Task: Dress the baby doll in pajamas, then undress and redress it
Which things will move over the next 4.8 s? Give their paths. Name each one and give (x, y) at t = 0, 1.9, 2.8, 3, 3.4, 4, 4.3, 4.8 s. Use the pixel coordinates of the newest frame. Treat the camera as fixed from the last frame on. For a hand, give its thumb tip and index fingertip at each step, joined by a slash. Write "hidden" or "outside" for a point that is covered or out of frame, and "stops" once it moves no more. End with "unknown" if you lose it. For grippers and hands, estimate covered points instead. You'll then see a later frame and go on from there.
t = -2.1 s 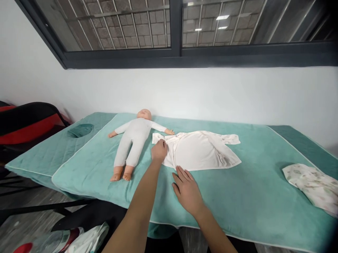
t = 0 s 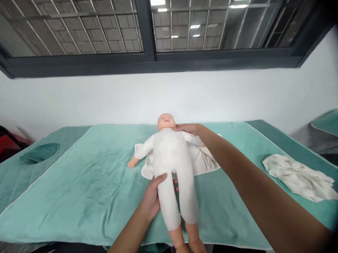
baby doll with white cloth body: (172, 160) (188, 162) (186, 160) (187, 161) (188, 162) (186, 163) (191, 163) (188, 155)
white printed pajama top: (198, 156) (198, 156) (203, 154) (165, 168) (162, 165) (165, 163) (167, 161) (169, 158)
left hand: (169, 174)/(172, 169) (177, 175)/(187, 174) (159, 151)/(161, 147) (155, 151)/(158, 151) (152, 144)/(152, 148) (157, 144)/(160, 146) (153, 144)/(155, 145) (159, 140)/(159, 143)
right hand: (173, 130)/(169, 130) (229, 134)/(230, 111) (166, 159)/(163, 152) (157, 160)/(158, 152) (156, 156)/(160, 152) (166, 144)/(168, 144) (200, 141)/(207, 154) (197, 150)/(201, 149)

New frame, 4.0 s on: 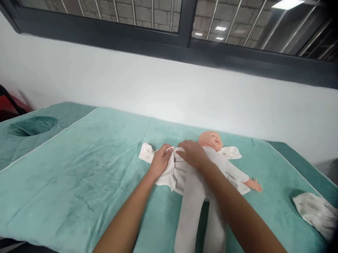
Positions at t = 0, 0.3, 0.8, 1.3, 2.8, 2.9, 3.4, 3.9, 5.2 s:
baby doll with white cloth body: (204, 180) (206, 179) (206, 171) (205, 172) (213, 176) (213, 176) (213, 176) (200, 168) (202, 168)
white printed pajama top: (175, 173) (178, 170) (181, 167) (203, 163) (202, 170) (202, 169) (190, 168) (187, 156) (230, 173)
left hand: (171, 148)/(172, 150) (166, 146)/(167, 147) (173, 143)/(172, 145) (194, 132)/(192, 135) (210, 203)/(210, 198) (208, 191)/(206, 187) (192, 141)/(193, 140) (222, 150)/(225, 148) (218, 155)/(218, 150)
right hand: (181, 150)/(182, 150) (222, 156)/(227, 173) (217, 166)/(219, 164) (211, 171)/(214, 162) (211, 164)/(210, 158) (211, 164)/(210, 158) (212, 167)/(212, 160) (212, 165)/(206, 161) (247, 152)/(243, 150)

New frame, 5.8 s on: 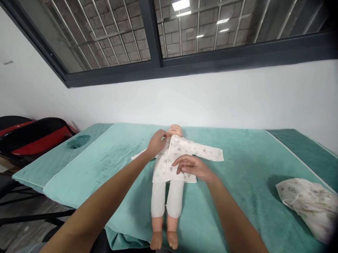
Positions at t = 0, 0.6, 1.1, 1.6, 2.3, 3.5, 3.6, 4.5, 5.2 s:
white printed pajama top: (175, 156) (171, 152) (163, 152) (145, 159) stops
white printed pajama pants: (309, 205) (309, 205) (309, 205) (309, 205) (309, 205) (164, 177) (166, 176) (137, 185) (106, 235)
left hand: (165, 139)/(168, 139) (162, 147)/(163, 146) (153, 149)/(155, 146) (158, 159)/(156, 166) (151, 153)/(149, 162) unknown
right hand: (183, 167)/(176, 163) (187, 151)/(187, 152) (194, 151)/(196, 149) (186, 166)/(192, 175) (217, 185)/(220, 181) (181, 157)/(184, 161) (186, 159)/(185, 156) (156, 165)/(162, 173) (66, 193)/(99, 184)

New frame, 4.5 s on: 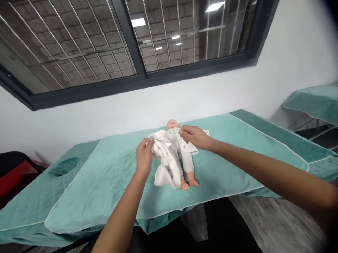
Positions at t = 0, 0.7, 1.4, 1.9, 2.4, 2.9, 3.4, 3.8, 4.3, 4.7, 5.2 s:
white printed pajama pants: (166, 157) (173, 166) (170, 197) (178, 165) (176, 173) (184, 169) (192, 196) (191, 193) (189, 180) (196, 174) (187, 171)
left hand: (153, 139)/(156, 145) (165, 141)/(161, 137) (150, 139)/(147, 146) (170, 147)/(172, 149) (167, 149)/(168, 142) (167, 153)/(170, 147) (193, 187)/(194, 181) (193, 179)/(192, 177) (190, 163)/(187, 164) (195, 167)/(195, 164) (181, 149)/(182, 147)
right hand: (179, 135)/(182, 141) (160, 136)/(162, 141) (173, 157)/(167, 143) (174, 139)/(170, 147) (173, 145)/(170, 151) (178, 149)/(171, 155) (196, 177)/(192, 178) (198, 174)/(197, 177) (196, 160)/(195, 160) unknown

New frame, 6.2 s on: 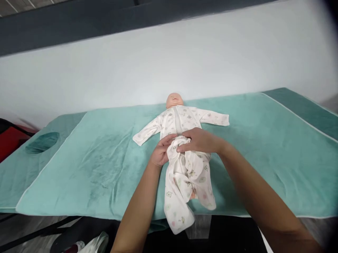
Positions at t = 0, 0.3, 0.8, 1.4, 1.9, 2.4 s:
left hand: (174, 145)/(177, 136) (172, 151)/(175, 142) (170, 147)/(170, 140) (173, 151)/(175, 145) (176, 159)/(178, 148) (167, 140)/(170, 144)
right hand: (180, 150)/(188, 148) (181, 145)/(188, 142) (186, 146)/(185, 141) (182, 147)/(182, 140) (184, 138)/(182, 135) (178, 163)/(175, 157)

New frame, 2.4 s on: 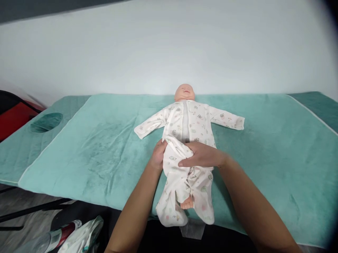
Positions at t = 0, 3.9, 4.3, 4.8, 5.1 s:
white printed pajama pants: (185, 180) (182, 174) (178, 179) (183, 170) (184, 174)
left hand: (171, 139)/(174, 143) (173, 149)/(177, 139) (175, 152)/(179, 144) (179, 157)/(182, 148) (172, 144)/(174, 144)
right hand: (181, 168)/(177, 159) (240, 248)/(234, 229) (170, 154)/(177, 154) (183, 140)/(180, 135) (179, 167)/(168, 151)

